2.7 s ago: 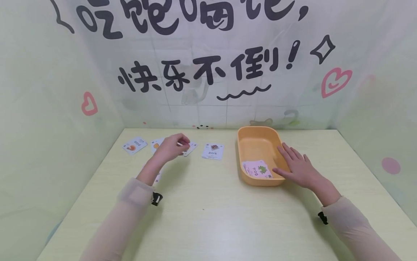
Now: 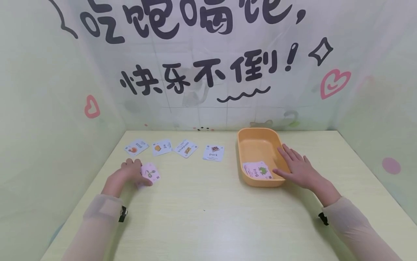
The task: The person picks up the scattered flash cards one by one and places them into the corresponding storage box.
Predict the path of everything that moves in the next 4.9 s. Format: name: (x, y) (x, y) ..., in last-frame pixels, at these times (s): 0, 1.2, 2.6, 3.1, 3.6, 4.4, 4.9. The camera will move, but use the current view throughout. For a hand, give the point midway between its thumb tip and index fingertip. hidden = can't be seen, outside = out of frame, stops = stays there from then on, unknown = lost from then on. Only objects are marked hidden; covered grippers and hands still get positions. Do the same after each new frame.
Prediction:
pink sprout flash card: (149, 174) (175, 158) (244, 152) (255, 164) (264, 168) stops
left hand: (140, 175) (165, 154) (234, 147) (246, 152) (240, 153) (208, 145) (176, 140)

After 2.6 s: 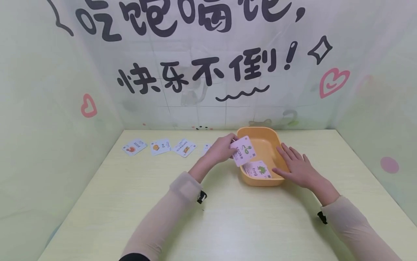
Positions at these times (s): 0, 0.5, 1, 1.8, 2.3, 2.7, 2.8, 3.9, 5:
pink sprout flash card: (242, 151) (254, 163) (263, 168) stops
left hand: (233, 146) (245, 152) (239, 153) (207, 145) (175, 140) (145, 143) (141, 144) (124, 156) (123, 150)

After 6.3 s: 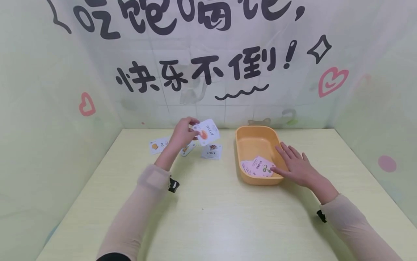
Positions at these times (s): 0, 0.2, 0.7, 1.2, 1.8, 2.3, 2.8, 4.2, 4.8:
pizza flash card: (207, 132) (220, 133) (243, 145) (251, 155) (257, 169) stops
left hand: (193, 128) (206, 129) (231, 139) (240, 148) (240, 149) (231, 144) (215, 140) (203, 147) (203, 141)

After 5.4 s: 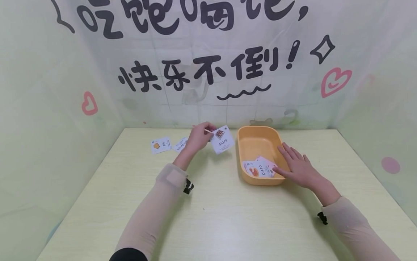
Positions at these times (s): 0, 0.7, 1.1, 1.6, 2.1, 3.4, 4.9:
pork flash card: (222, 139) (243, 143) (253, 152) (260, 168) stops
sandwich flash card: (182, 144) (182, 144) (182, 144) (182, 144) (182, 144) (188, 146) (190, 149)
left hand: (209, 132) (229, 135) (241, 142) (242, 147) (229, 143) (183, 142) (175, 146)

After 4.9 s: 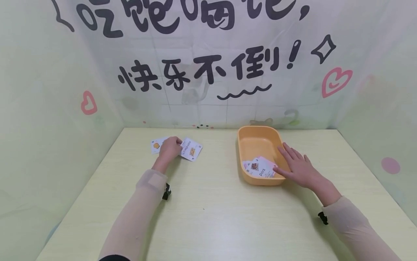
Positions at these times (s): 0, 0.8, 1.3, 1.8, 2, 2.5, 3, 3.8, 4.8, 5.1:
sandwich flash card: (190, 149) (201, 144) (213, 143) (227, 142) (233, 144) (246, 148) (256, 169) stops
left hand: (175, 146) (187, 142) (199, 140) (212, 139) (218, 140) (230, 145) (236, 150) (217, 147) (166, 140) (154, 143)

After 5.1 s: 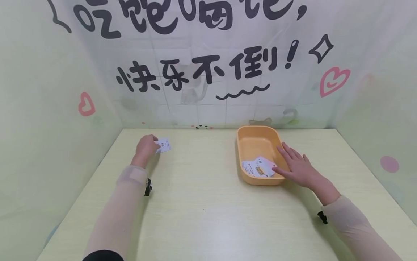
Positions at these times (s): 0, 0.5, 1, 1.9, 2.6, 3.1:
pie flash card: (161, 145) (162, 147) (164, 152) (169, 148) (187, 142) (207, 141)
left hand: (153, 144) (154, 153) (155, 153) (159, 143) (178, 137) (197, 135)

